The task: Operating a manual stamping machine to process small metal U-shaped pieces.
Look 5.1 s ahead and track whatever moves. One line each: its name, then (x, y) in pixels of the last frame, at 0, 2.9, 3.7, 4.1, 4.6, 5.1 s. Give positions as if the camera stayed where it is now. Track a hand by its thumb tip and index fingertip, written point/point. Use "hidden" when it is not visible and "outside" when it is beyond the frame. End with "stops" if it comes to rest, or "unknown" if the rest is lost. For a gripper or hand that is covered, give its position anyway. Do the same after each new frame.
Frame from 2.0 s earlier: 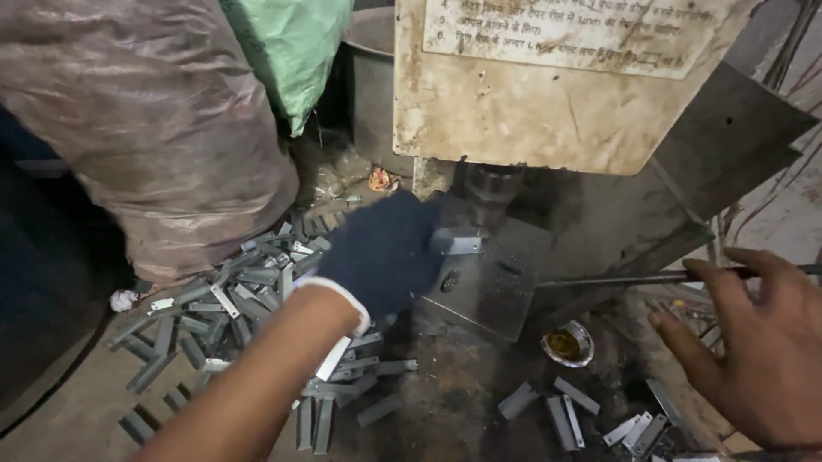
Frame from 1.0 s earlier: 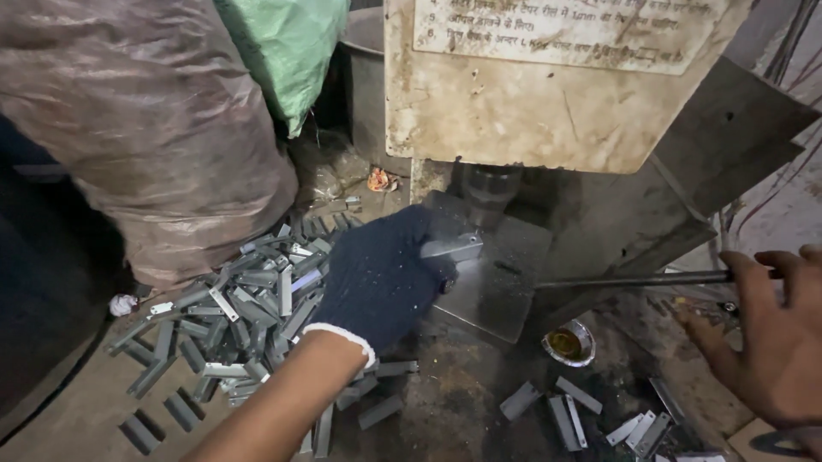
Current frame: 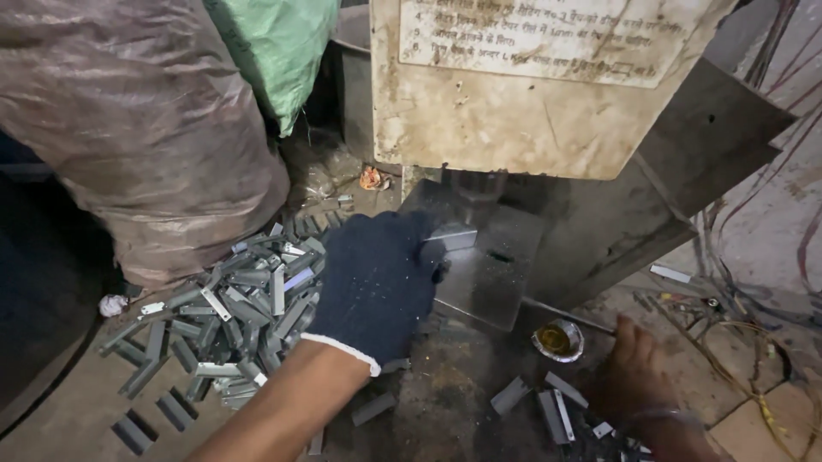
long metal lever rod: (593, 325) (657, 274) (612, 308) (590, 315) (573, 320) (644, 278)
small metal U-shaped piece: (450, 240) (397, 253) (434, 244) stops
left hand: (439, 251)/(426, 239) (404, 262)/(406, 203) (439, 263)/(436, 202) (444, 261)/(440, 218) (447, 259)/(429, 242) (426, 266)/(417, 244)
right hand: (579, 376)/(627, 315) (735, 311)/(768, 231) (600, 368)/(638, 299) (571, 371)/(619, 307) (577, 408)/(574, 380) (661, 317)/(693, 268)

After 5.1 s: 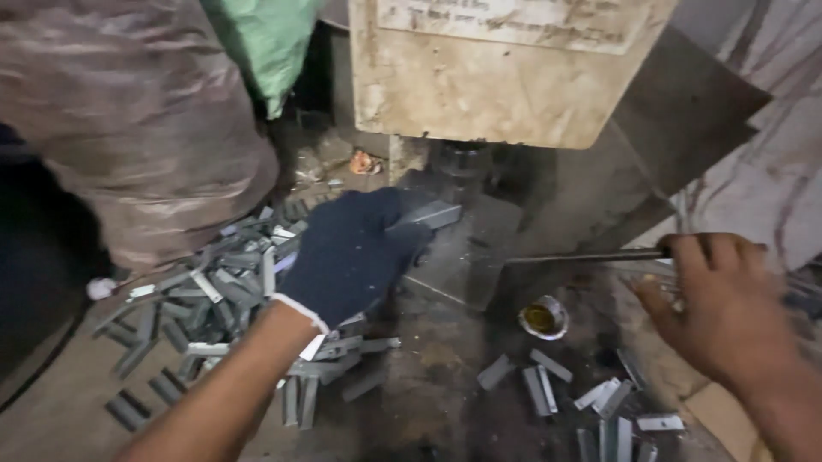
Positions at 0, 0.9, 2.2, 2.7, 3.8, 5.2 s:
long metal lever rod: (632, 254) (573, 297) (567, 288) (633, 268) (583, 297) (651, 259)
small metal U-shaped piece: (430, 218) (429, 216) (389, 287) (434, 246) (432, 217) (430, 214)
left hand: (424, 238)/(415, 219) (417, 220)/(414, 208) (379, 283)/(376, 276) (436, 271)/(412, 256) (414, 212)/(400, 192) (417, 216)/(409, 193)
right hand: (648, 291)/(679, 244) (572, 346)/(597, 310) (567, 335)/(580, 271) (622, 319)/(647, 255) (581, 343)/(605, 288) (614, 388)/(627, 354)

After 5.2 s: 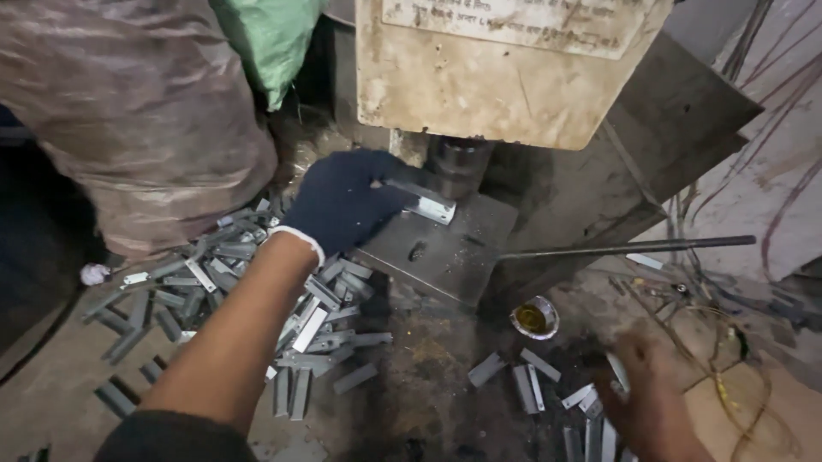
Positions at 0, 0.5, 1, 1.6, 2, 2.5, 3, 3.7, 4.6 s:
long metal lever rod: (629, 248) (629, 248) (629, 248) (629, 248) (627, 250) (593, 284) (574, 297) (585, 289) (633, 250)
small metal U-shaped piece: (424, 203) (412, 218) hidden hidden hidden hidden hidden hidden hidden
small metal U-shaped piece: hidden hidden hidden (421, 252) (428, 223) (430, 207) (430, 204) (428, 198) (438, 221)
left hand: (411, 203)/(404, 181) (397, 226)/(382, 213) (322, 219)/(336, 255) (428, 268)/(431, 261) (424, 240)/(404, 224) (415, 204)/(399, 197) (420, 202)/(414, 184) (419, 200)/(399, 181) (427, 234)/(436, 208)

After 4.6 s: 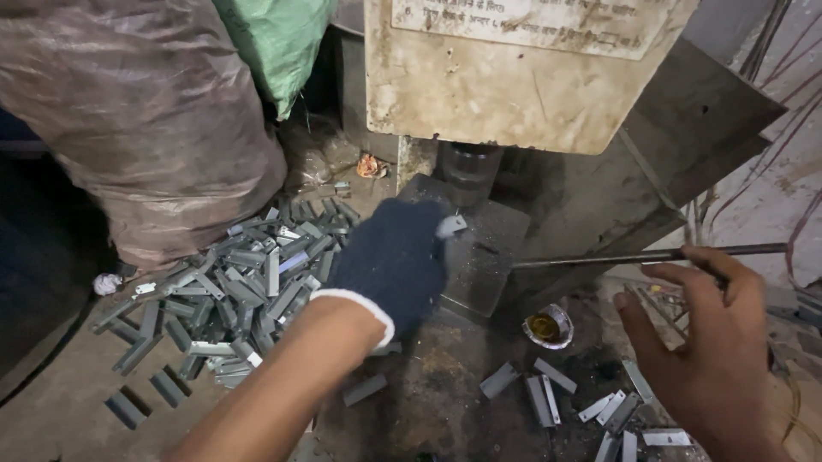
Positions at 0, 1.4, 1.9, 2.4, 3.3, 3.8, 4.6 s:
long metal lever rod: (650, 257) (584, 302) (563, 317) (640, 256) (647, 256) (612, 292) (576, 312)
small metal U-shaped piece: (447, 228) (442, 219) (443, 215) (432, 218) (416, 216) (445, 218) (452, 221)
left hand: (436, 242)/(445, 216) (437, 227)/(422, 213) (440, 223)/(427, 215) (433, 234)/(427, 197) (421, 218)/(398, 166) (457, 241)/(447, 202) (447, 239)/(441, 211)
right hand: (626, 305)/(661, 271) (593, 354)/(622, 303) (564, 364)/(588, 317) (667, 292)/(709, 256) (664, 293)/(709, 242) (617, 345)/(668, 289) (568, 365)/(603, 320)

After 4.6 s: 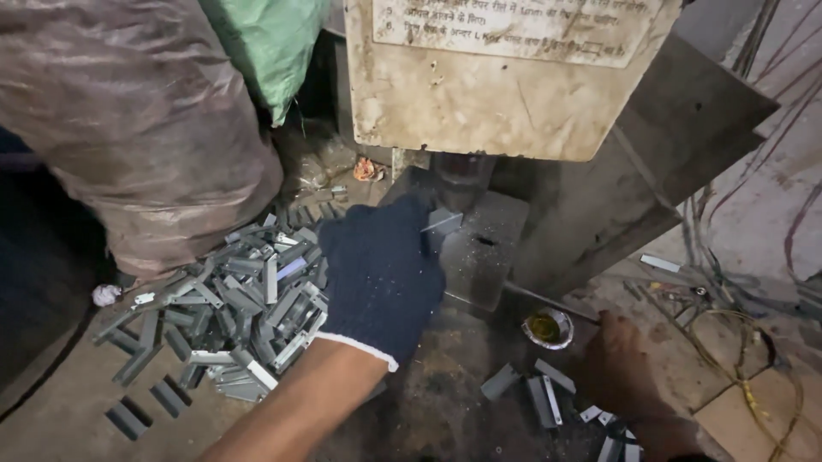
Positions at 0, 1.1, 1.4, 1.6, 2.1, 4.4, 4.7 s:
long metal lever rod: (573, 312) (637, 257) (638, 258) (637, 257) (601, 289) (641, 252) (641, 252)
small metal U-shaped piece: (441, 226) (429, 229) (429, 243) (433, 250) (433, 232) (378, 198) (263, 254)
left hand: (436, 244)/(430, 215) (430, 242)/(406, 234) (437, 250)/(434, 214) (437, 252)/(422, 234) (438, 247)/(409, 239) (369, 210)/(374, 219) (321, 272)/(313, 257)
right hand: (566, 365)/(600, 319) (636, 312)/(676, 246) (632, 317)/(669, 250) (643, 313)/(676, 248) (592, 359)/(641, 281) unknown

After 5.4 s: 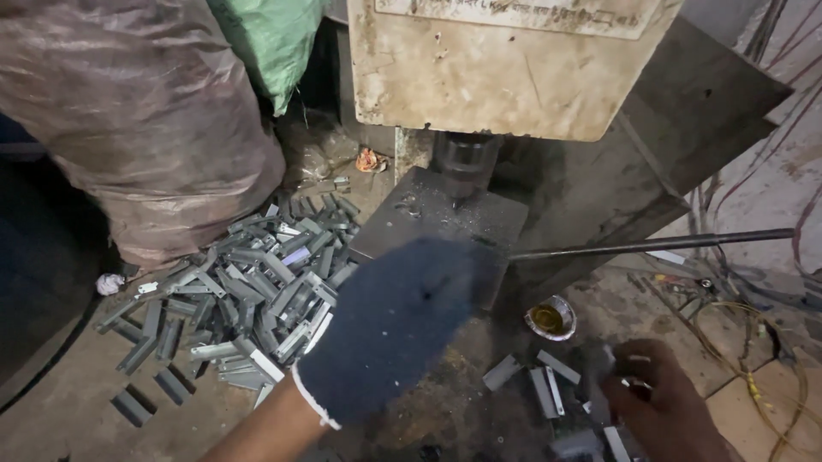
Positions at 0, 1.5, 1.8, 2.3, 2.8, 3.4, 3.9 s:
long metal lever rod: (652, 244) (652, 244) (652, 244) (644, 248) (609, 282) (581, 300) (581, 304)
small metal U-shaped piece: (600, 382) (423, 204) (436, 204) (445, 223) (435, 210) (445, 213) (444, 211)
small metal U-shaped piece: hidden (617, 304) (620, 305) (701, 225) hidden hidden hidden
left hand: (466, 277)/(475, 259) (425, 232)/(409, 214) (426, 229)/(415, 216) (428, 235)/(429, 227) (434, 213)/(425, 192) (443, 222)/(432, 212) (433, 221)/(426, 209)
right hand: (603, 381)/(621, 360) (607, 314)/(604, 296) (611, 318)/(609, 298) (670, 287)/(724, 228) (610, 344)/(670, 273) (586, 350)/(625, 299) (609, 344)/(627, 325)

